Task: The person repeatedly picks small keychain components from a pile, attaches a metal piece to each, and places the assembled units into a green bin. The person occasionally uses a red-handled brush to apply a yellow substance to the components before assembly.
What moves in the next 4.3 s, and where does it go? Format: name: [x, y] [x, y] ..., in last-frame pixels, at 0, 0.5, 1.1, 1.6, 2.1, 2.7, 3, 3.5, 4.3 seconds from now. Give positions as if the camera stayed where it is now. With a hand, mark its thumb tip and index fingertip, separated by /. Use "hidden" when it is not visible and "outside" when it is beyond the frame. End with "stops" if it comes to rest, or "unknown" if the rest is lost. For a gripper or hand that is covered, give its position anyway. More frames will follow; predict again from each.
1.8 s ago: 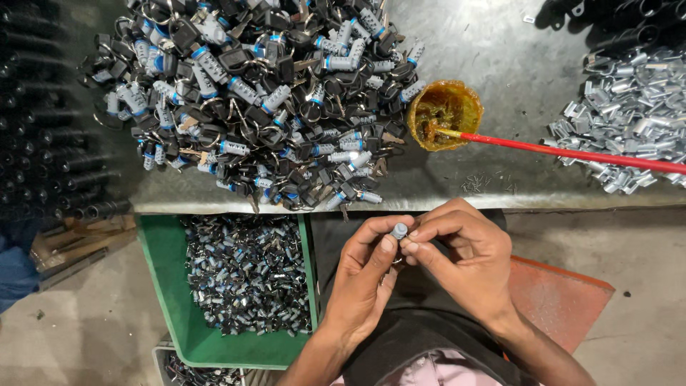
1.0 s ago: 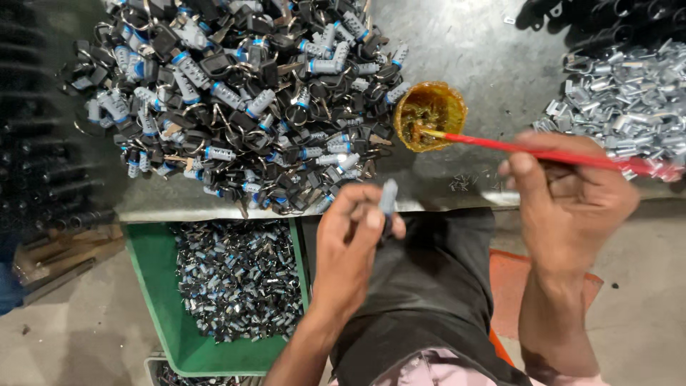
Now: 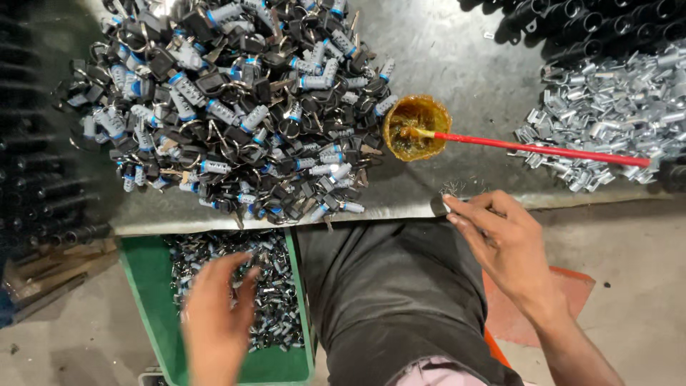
grey lock cylinder with keys: [350, 207] [350, 207] [377, 186] [306, 176] [274, 162] [396, 225] [397, 225] [400, 219] [418, 223]
left hand: [256, 272]/[245, 256] [341, 212]/[329, 201] [358, 198]/[357, 185] [286, 176]/[276, 163] [262, 164]/[254, 147] [387, 219]/[389, 216] [392, 215]/[389, 220] [396, 211]/[397, 213] [410, 219]/[408, 232]
right hand: [452, 224]/[447, 199] [443, 221]/[438, 200] [435, 219]/[435, 200] [442, 218]/[438, 198] [440, 221]/[445, 213] [404, 228]/[407, 220] [404, 226]/[407, 220] [405, 219]/[411, 215] [427, 226]/[428, 222]

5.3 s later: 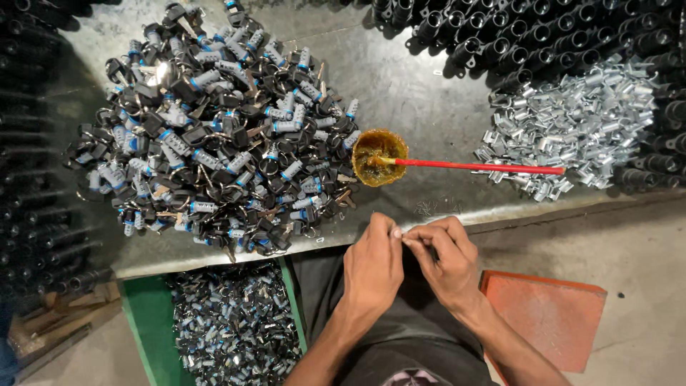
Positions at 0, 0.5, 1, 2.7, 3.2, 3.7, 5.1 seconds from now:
grey lock cylinder with keys: hidden hidden [304, 205] [59, 307] hidden hidden [375, 268]
left hand: [394, 231]/[389, 231] [328, 231]/[315, 215] [297, 223]/[288, 211] [67, 347]/[50, 318] unknown
right hand: [408, 240]/[413, 232] [432, 245]/[435, 255] [391, 261]/[394, 260] [681, 245]/outside unknown

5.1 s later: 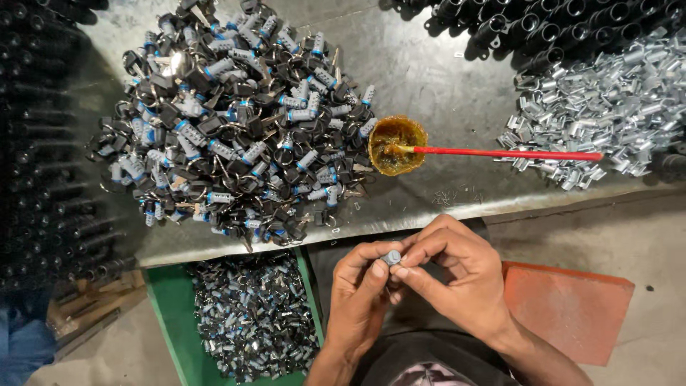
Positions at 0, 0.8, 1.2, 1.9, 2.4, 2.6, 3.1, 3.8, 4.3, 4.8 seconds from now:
red-handled brush: [499, 153] [524, 177] [494, 133] [494, 133] [494, 133] [494, 133] [494, 133] [498, 161] [500, 135] [500, 135]
grey lock cylinder with keys: [392, 258] [377, 198] hidden hidden hidden hidden hidden hidden hidden hidden
grey lock cylinder with keys: hidden hidden hidden [330, 246] [384, 249] [386, 255] [375, 250] [349, 236] hidden hidden
grey lock cylinder with keys: hidden hidden hidden [323, 200] [323, 200] [323, 200] [323, 200] [323, 200] [323, 200] [312, 234]
left hand: [380, 263]/[393, 251] [359, 208]/[374, 203] [257, 307]/[249, 299] [333, 247]/[329, 229] [375, 260]/[390, 243] [375, 263]/[391, 244] [367, 260]/[376, 241] [336, 247]/[356, 228] [316, 242]/[303, 226] [310, 230]/[321, 227]
right hand: [404, 270]/[411, 261] [515, 174]/[512, 170] [413, 241]/[407, 216] [404, 248]/[397, 237] [397, 260]/[398, 252] [399, 264]/[401, 256] [460, 210]/[476, 159] [483, 173]/[480, 168] [411, 242]/[406, 215] [423, 243]/[419, 233]

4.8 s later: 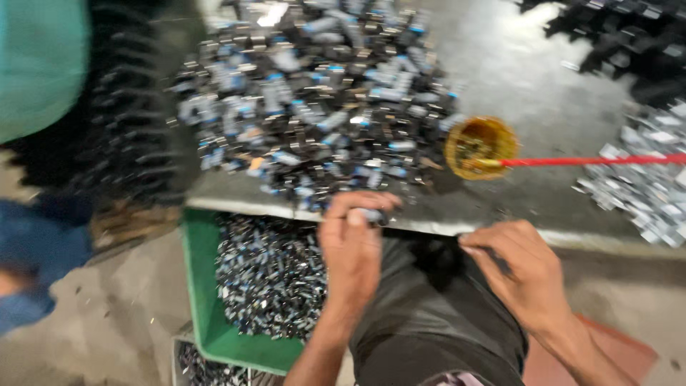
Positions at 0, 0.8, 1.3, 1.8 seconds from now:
grey lock cylinder with keys: [369, 216] [436, 218] [466, 219] [452, 212]
left hand: [366, 211]/[376, 211] [478, 240]/[451, 217] [454, 232]/[456, 231] [436, 223]/[451, 201]
right hand: [470, 252]/[470, 241] [497, 217]/[492, 202] [499, 210]/[501, 209] [478, 224]/[484, 220]

